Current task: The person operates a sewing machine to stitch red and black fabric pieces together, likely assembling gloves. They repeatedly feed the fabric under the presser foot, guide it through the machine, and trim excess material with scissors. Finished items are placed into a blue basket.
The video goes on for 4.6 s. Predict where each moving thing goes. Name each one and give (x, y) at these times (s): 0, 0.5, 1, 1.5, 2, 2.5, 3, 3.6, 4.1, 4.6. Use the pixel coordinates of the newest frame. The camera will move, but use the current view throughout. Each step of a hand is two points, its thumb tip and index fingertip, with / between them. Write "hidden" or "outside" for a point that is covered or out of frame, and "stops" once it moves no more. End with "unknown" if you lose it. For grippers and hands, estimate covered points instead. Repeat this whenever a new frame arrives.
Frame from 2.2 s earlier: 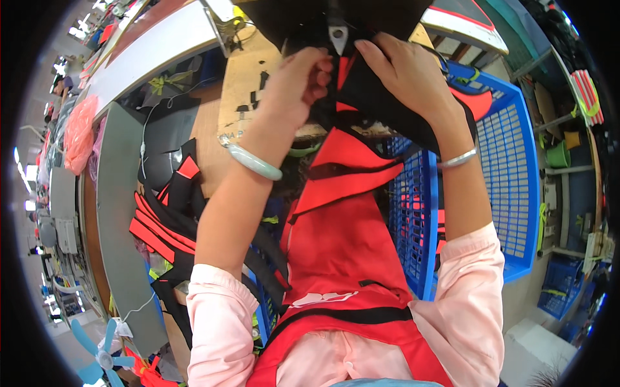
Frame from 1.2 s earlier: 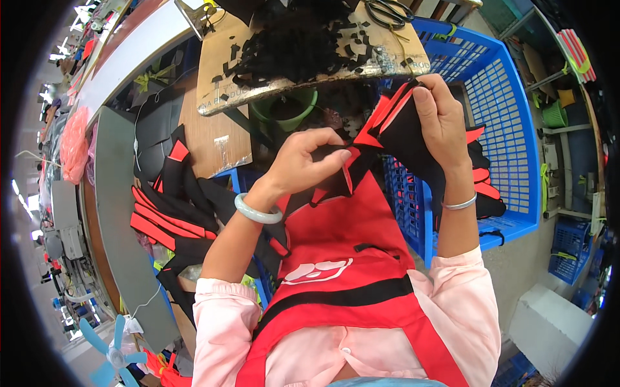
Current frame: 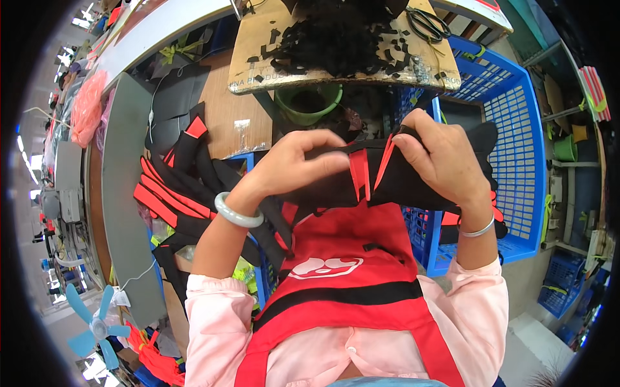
black and red fabric piece: (412, 179) (431, 52) (388, 16) (382, 20) (475, 147) (472, 215) (473, 199) stops
black and red fabric piece: (320, 184) (299, 128) (295, 52) (299, 37) (285, 94) (273, 134) (323, 130) (314, 93) (318, 55) (312, 45)
left hand: (342, 153)/(342, 147) (337, 98)/(346, 86) (323, 20)/(316, 25) (317, 2)/(315, 3) (293, 58)/(291, 58) (267, 94)/(270, 90) (334, 98)/(331, 86) (340, 54)/(334, 49) (331, 22)/(326, 20) (320, 8)/(320, 7)
right hand: (393, 142)/(410, 135) (393, 75)/(406, 73) (376, 9)/(395, 26) outside/(386, 7) (446, 128)/(455, 135) (436, 238)/(442, 226) (461, 173)/(461, 169) (366, 40)/(362, 46) (355, 11)/(351, 21) outside/(364, 2)

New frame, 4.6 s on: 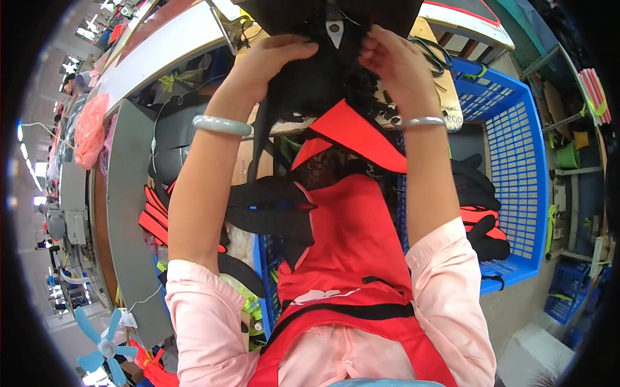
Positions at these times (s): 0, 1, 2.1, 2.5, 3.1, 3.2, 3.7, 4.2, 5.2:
black and red fabric piece: (305, 92) (319, 236) (378, 232) (398, 299) (410, 209) (407, 182) (383, 97) (388, 84) (248, 292)
black and red fabric piece: (271, 215) (271, 215) (271, 215) (329, 284) (310, 231) (304, 207) (294, 139) (292, 121) (267, 336)
left hand: (312, 51)/(312, 47) (343, 184)/(356, 165) (364, 264)/(370, 250) (369, 313)/(371, 329) (334, 200)/(326, 201) (328, 154)/(321, 166) (310, 59)/(315, 69) (298, 33)/(304, 47) (140, 283)/(187, 286)
right hand: (370, 36)/(358, 40) (336, 274)/(317, 258) (389, 236)/(379, 217) (431, 306)/(438, 300) (420, 198)/(421, 177) (409, 159)/(408, 143) (372, 72)/(375, 65) (369, 47)/(371, 44) (265, 272)/(283, 265)

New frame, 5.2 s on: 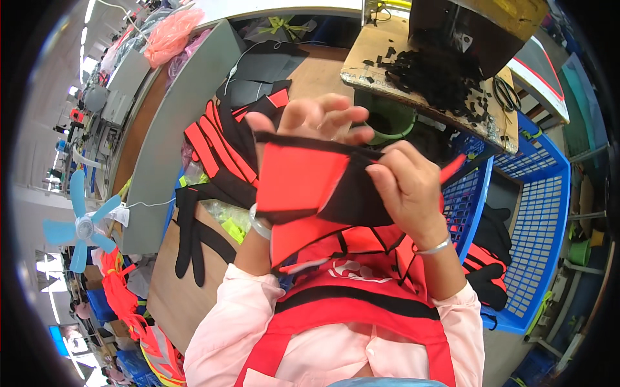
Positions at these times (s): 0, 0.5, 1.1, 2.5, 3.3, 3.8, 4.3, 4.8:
black and red fabric piece: (334, 189) (441, 168) (477, 113) (470, 167) (444, 198) (467, 183) (479, 109) (479, 99)
black and red fabric piece: (325, 247) hidden hidden (424, 173) (372, 180) (399, 159) (418, 109) (415, 92)
left hand: (240, 115)/(311, 131) (422, 129)/(431, 134) (445, 63)/(444, 65) (431, 155)/(436, 148) (450, 144)/(433, 142) (431, 143)/(420, 132) (447, 66)/(437, 63) (444, 51)/(434, 46)
right hand: (367, 171)/(383, 172) (456, 152)/(472, 160) (482, 88)/(486, 93) (477, 142)/(474, 140) (450, 171)/(465, 152) (475, 151)/(480, 153) (478, 77)/(483, 87) (475, 58)/(479, 61)

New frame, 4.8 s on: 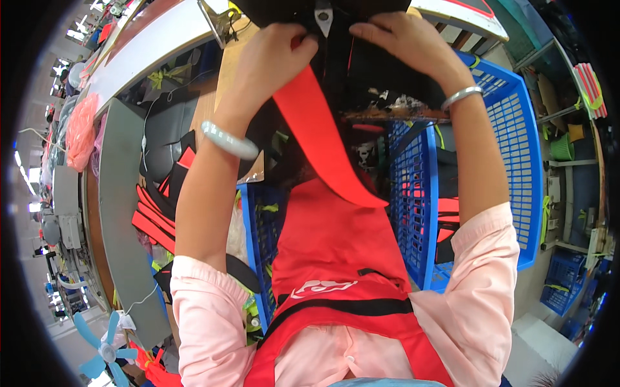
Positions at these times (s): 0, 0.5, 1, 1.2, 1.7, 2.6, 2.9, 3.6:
black and red fabric piece: (383, 77) (383, 169) (378, 240) (367, 226) (374, 202) (378, 76) (380, 69) (415, 170)
black and red fabric piece: (295, 111) hidden hidden hidden hidden (320, 140) (320, 140) (345, 241)
left hand: (313, 39)/(302, 36) (293, 107)/(300, 129) (336, 145)/(346, 149) (335, 154)/(354, 157) (319, 131)/(346, 131) (305, 39)/(306, 43) (281, 26)/(295, 30) (354, 191)/(358, 198)
right hand: (358, 28)/(369, 25) (401, 132)/(408, 130) (388, 216)/(402, 184) (377, 191)/(391, 176) (381, 155)/(401, 157) (355, 29)/(376, 41) (358, 23)/(377, 34) (445, 125)/(444, 133)

